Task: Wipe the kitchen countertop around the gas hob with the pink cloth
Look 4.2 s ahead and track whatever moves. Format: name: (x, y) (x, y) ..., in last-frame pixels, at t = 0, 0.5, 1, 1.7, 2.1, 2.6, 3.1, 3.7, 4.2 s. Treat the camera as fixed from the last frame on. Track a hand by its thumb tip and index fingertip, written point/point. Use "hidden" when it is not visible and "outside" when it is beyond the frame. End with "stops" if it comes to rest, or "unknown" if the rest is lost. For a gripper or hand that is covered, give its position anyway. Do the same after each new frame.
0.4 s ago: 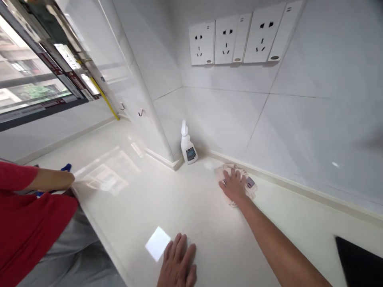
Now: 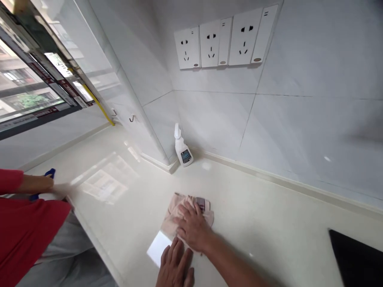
pink cloth: (189, 218) (284, 217) (285, 273) outside (299, 277) (247, 255) (303, 250) outside outside
left hand: (185, 265)/(190, 250) (186, 262)/(190, 248) (188, 260)/(191, 245) (188, 257)/(190, 242) (187, 256)/(190, 242) (187, 257)/(190, 242) (188, 256)/(190, 240) (187, 255)/(190, 240) (198, 258)/(201, 243)
right hand: (178, 226)/(175, 215) (272, 213)/(271, 203) (275, 278)/(272, 258) outside (289, 273)/(295, 253) (242, 262)/(245, 240) (297, 259)/(302, 243) outside outside

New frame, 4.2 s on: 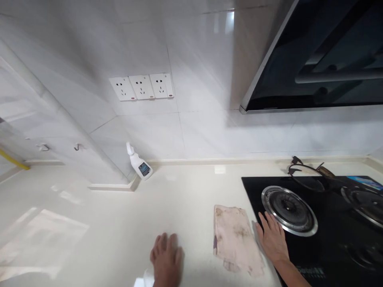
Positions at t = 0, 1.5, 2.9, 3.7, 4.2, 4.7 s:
pink cloth: (236, 239) (141, 257) (187, 195) (237, 214) (197, 229) (150, 246)
left hand: (176, 248)/(176, 236) (148, 247)/(142, 234) (193, 190)/(189, 182) (250, 218)/(245, 203) unknown

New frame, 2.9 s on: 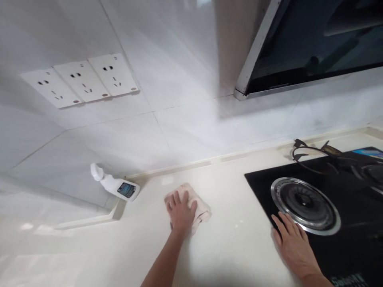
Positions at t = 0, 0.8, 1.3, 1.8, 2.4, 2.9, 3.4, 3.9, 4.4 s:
pink cloth: (187, 209) (248, 220) (205, 251) outside (183, 225) (187, 217) (190, 210) (224, 211) (216, 255)
left hand: (192, 203)/(186, 193) (266, 227)/(255, 207) unknown

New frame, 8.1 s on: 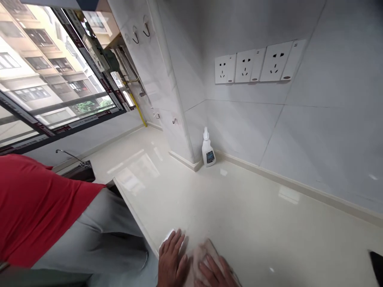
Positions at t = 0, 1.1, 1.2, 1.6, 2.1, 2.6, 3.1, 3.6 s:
pink cloth: hidden (219, 202) (207, 217) (203, 257) (210, 201) (260, 193) (208, 241) (236, 231)

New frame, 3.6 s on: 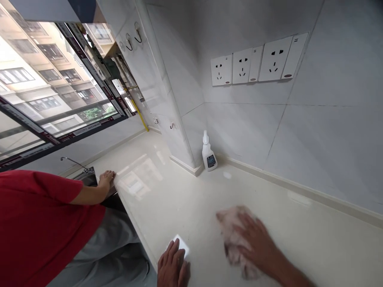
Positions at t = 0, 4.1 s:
pink cloth: (241, 241) (259, 262)
right hand: (240, 244)/(234, 226) (253, 278)/(249, 255)

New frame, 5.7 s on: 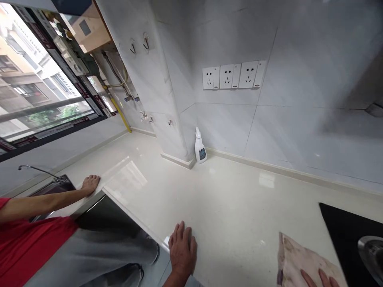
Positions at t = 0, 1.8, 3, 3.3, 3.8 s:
pink cloth: hidden hidden (224, 256) (207, 229) (249, 210)
left hand: (189, 239)/(190, 230) (184, 230)/(183, 223) (184, 231)/(183, 224) (181, 233)/(182, 225) (182, 233)/(184, 227)

